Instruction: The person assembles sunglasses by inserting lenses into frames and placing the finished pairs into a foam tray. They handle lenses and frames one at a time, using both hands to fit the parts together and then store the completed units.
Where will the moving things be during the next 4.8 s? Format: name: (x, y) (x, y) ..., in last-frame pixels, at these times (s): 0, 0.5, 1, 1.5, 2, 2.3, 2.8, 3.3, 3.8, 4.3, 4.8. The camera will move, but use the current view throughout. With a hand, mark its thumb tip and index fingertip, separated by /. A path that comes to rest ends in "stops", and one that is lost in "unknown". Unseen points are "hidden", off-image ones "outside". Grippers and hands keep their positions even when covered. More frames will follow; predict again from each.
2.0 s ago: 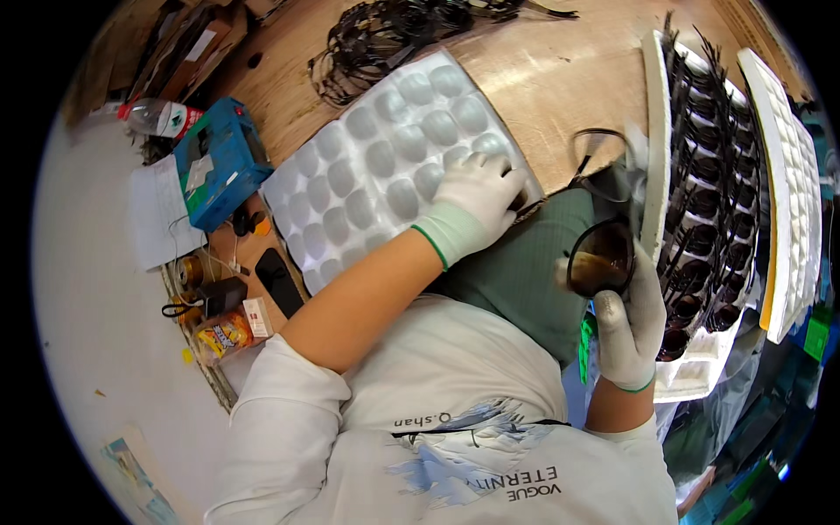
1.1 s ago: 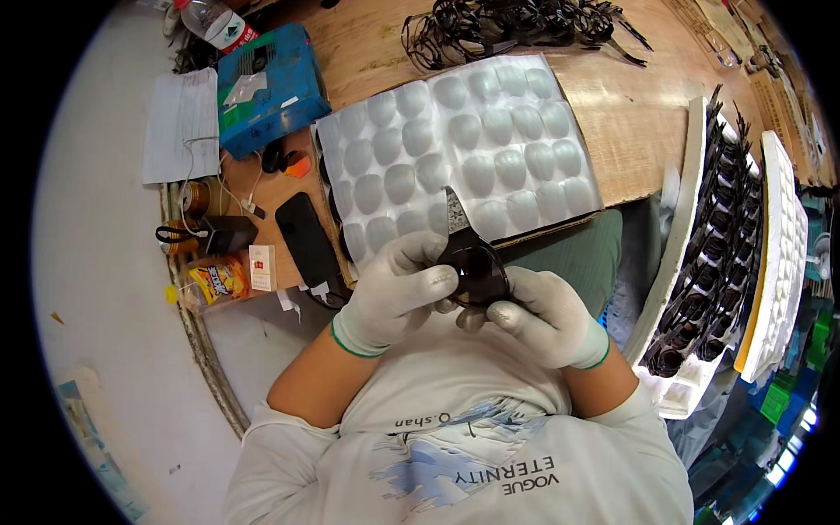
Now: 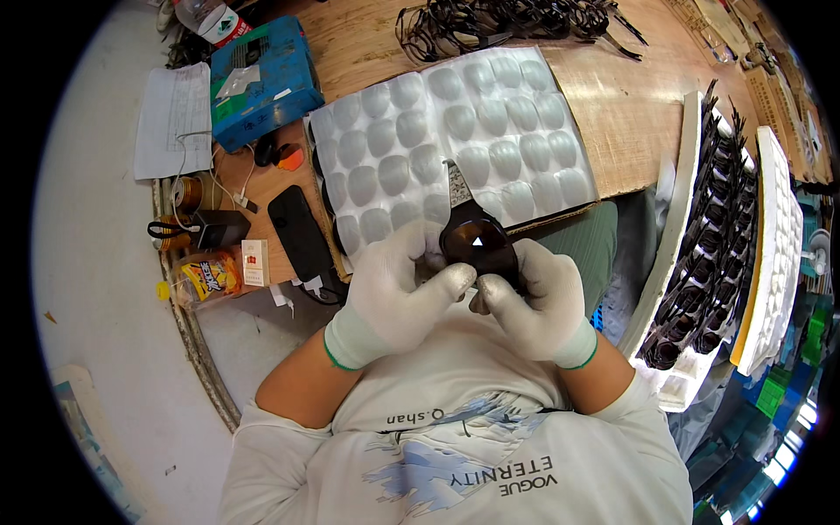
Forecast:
dark sunglasses with patterned arms: (476, 249) (518, 187) (609, 144) (609, 155) stops
dark sunglasses frame with patterned arms: hidden hidden hidden hidden hidden hidden hidden hidden hidden (368, 17) (376, 161)
thin white cover sheet: (449, 147) (449, 147) (449, 147) (445, 151) (434, 142) (496, 170) (471, 286) (667, 196) hidden hidden hidden
brown tinted lens: (476, 244) (516, 183) (603, 143) (592, 148) (592, 148) hidden hidden hidden hidden hidden hidden
left hand: (462, 273)/(456, 250) (425, 226)/(423, 198) (411, 256)/(411, 243) (383, 277)/(387, 259) (417, 269)/(413, 255) (439, 278)/(414, 215) (462, 312)/(466, 284) (458, 262)/(455, 230) (402, 39)/(375, 38) (369, 26)/(358, 24) (384, 201)/(382, 192)
right hand: (486, 282)/(484, 274) (540, 241)/(531, 209) (619, 166)/(621, 159) (476, 221)/(477, 205) (498, 173)/(502, 163) (479, 289)/(472, 272) (498, 301)/(485, 265) (621, 198)/(660, 193) (638, 190)/(647, 206) (406, 122)/(417, 101) (408, 110)/(426, 85)

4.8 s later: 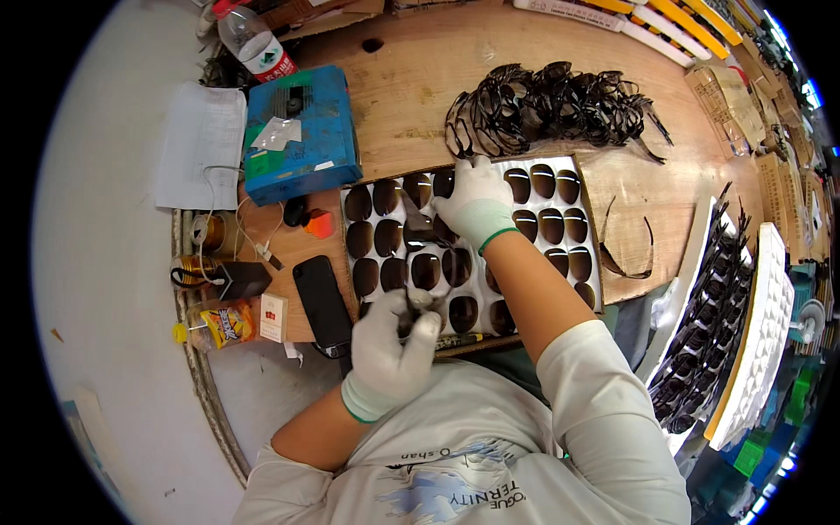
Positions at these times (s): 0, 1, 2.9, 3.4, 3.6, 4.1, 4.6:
dark sunglasses frame with patterned arms: (423, 273) (466, 372) (381, 491) (314, 486) (329, 485) (559, 338) (568, 314)
brown tinted lens: (445, 182) (466, 376) (412, 507) (352, 501) (364, 503) (576, 353) (567, 346)
small black oval case: (295, 211) (295, 211) (291, 216) (275, 225) stops
left hand: (428, 316)/(424, 302) (450, 395)/(452, 376) (332, 218)/(331, 197) (282, 222)/(279, 211) (328, 212)/(313, 196) (364, 211)/(355, 198) (490, 190)/(468, 163)
right hand: (446, 198)/(466, 173) (494, 373)/(491, 349) (485, 502)/(452, 489) outside/(325, 513) (424, 523)/(399, 510) (588, 360)/(589, 327) (554, 368)/(585, 302)

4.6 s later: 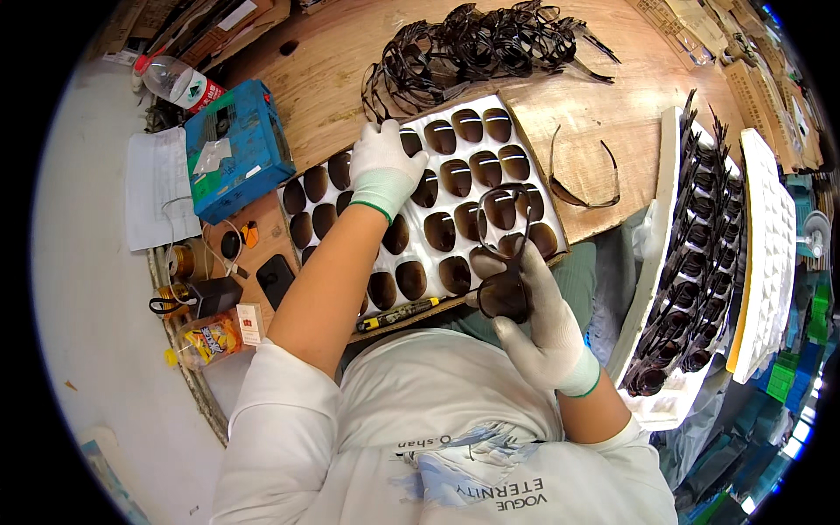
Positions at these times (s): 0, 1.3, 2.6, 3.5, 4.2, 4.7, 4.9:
dark sunglasses frame with patterned arms: (505, 260) (415, 339) (414, 348) (417, 346) (456, 361) (569, 196) (565, 189)
brown tinted lens: (408, 140) (418, 326) (418, 336) (420, 335) (458, 360) hidden hidden
left hand: (419, 153)/(392, 132) (394, 337)/(401, 327) (389, 349)/(399, 340) (408, 370)/(416, 347) (450, 389)/(430, 370) (439, 303)/(441, 280) (414, 243)/(412, 231)
right hand: (505, 324)/(522, 243) (448, 350)/(432, 348) (440, 365)/(428, 360) (434, 371)/(435, 366) (461, 372)/(442, 339) (581, 214)/(578, 198) (576, 208)/(574, 194)

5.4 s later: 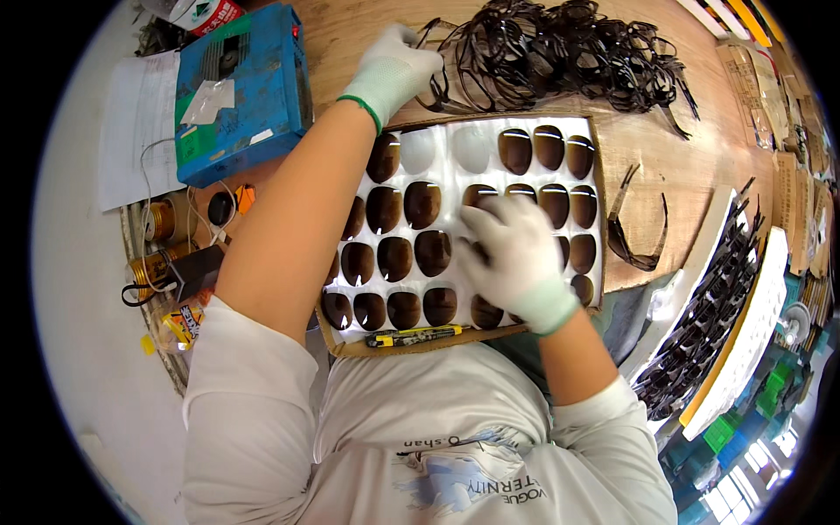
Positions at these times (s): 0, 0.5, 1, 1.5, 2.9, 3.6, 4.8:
dark sunglasses frame with patterned arms: (437, 72) (465, 253) (429, 386) (448, 419) (455, 397) (549, 352) (469, 404)
brown tinted lens: (421, 203) (467, 295) (529, 424) (449, 438) (464, 408) (553, 376) hidden
brown tinted lens: (479, 197) (479, 197) (479, 197) (479, 197) (479, 197) (478, 214) (468, 403)
left hand: (433, 61)/(401, 36) (440, 301)/(442, 281) (429, 430)/(433, 408) (430, 443)/(440, 426) (450, 423)/(456, 388) (478, 225)/(464, 189) (440, 400)/(448, 388)
right hand: (466, 242)/(473, 213) (432, 236)/(444, 211) (527, 410)/(551, 389) (486, 411)/(484, 394) (466, 413)/(485, 348) (543, 386)/(577, 324) (483, 432)/(477, 423)

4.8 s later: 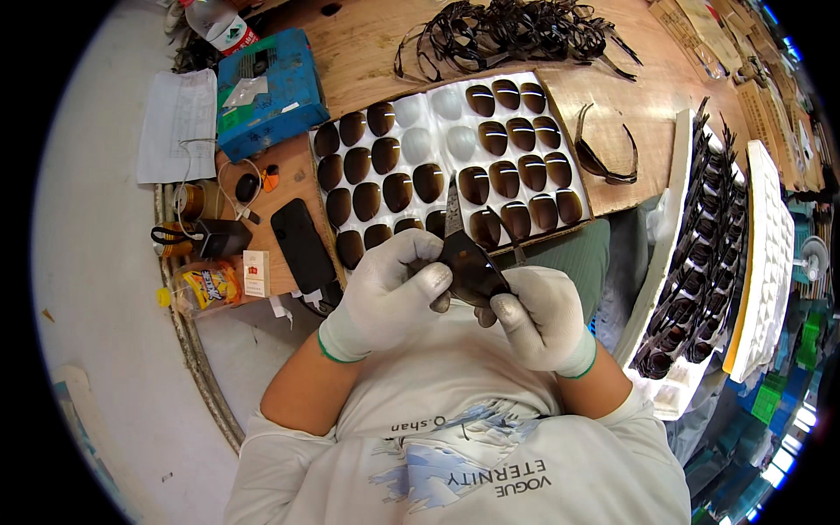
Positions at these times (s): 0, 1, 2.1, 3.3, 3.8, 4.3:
dark sunglasses with patterned arms: (602, 173) (602, 173) (602, 173) (602, 173) (602, 146) (600, 150)
dark sunglasses frame with patterned arms: (602, 167) (602, 167) (602, 167) (602, 167) (602, 144) (601, 148)
dark sunglasses frame with patterned arms: (472, 273) (464, 260) (490, 260) (583, 151) stops
brown tinted lens: (470, 266) (461, 253) (490, 261) hidden hidden hidden
left hand: (443, 272)/(450, 264) (457, 280)/(458, 263) (479, 294)/(483, 252) (466, 276)/(469, 255) (489, 294)/(492, 273) (493, 295)/(495, 272)
right hand: (492, 299)/(488, 303) (480, 301)/(473, 285) (485, 306)/(476, 251) (575, 170)/(590, 150) (571, 162)/(582, 130) (576, 170)/(583, 135)

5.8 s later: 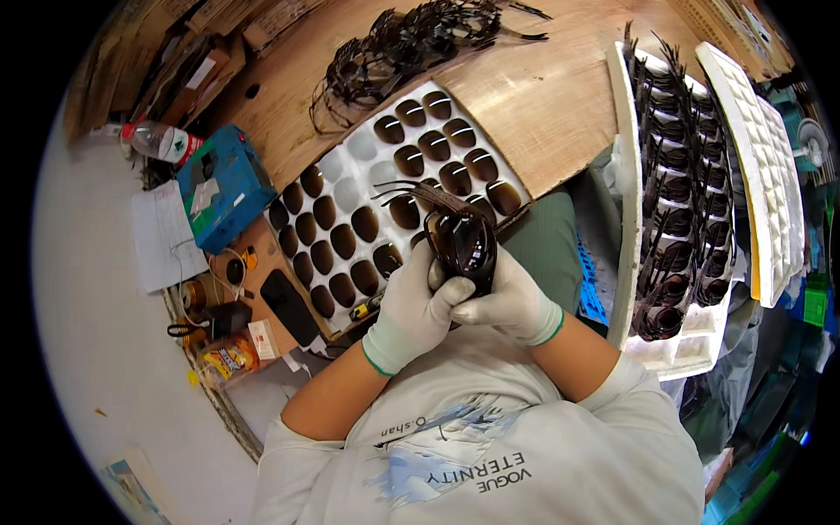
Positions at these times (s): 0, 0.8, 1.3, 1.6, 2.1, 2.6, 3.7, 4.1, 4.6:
dark sunglasses with patterned arms: (462, 249) (422, 276) (453, 322) (524, 346) (710, 342) (693, 324) hidden hidden hidden
dark sunglasses frame with patterned arms: (462, 244) (421, 271) (454, 321) (527, 345) (711, 341) (694, 322) hidden hidden hidden
dark sunglasses frame with patterned arms: (461, 239) (433, 261) (446, 312) (488, 334) (699, 335) (684, 317) hidden hidden hidden
left hand: (468, 278)/(447, 244) (460, 354)/(447, 300) (457, 344)/(472, 297) (499, 373)/(523, 323) (531, 339)/(533, 277) (545, 331)/(533, 274) (412, 283)/(410, 276) (423, 283)/(420, 277) (416, 287)/(411, 280)
right hand: (462, 322)/(432, 264) (427, 312)/(411, 286) (455, 348)/(421, 299) (508, 360)/(467, 322) (686, 348)/(697, 336) (681, 335)/(680, 317) (545, 283)/(548, 259) (546, 280)/(550, 258) (539, 279)/(542, 256)

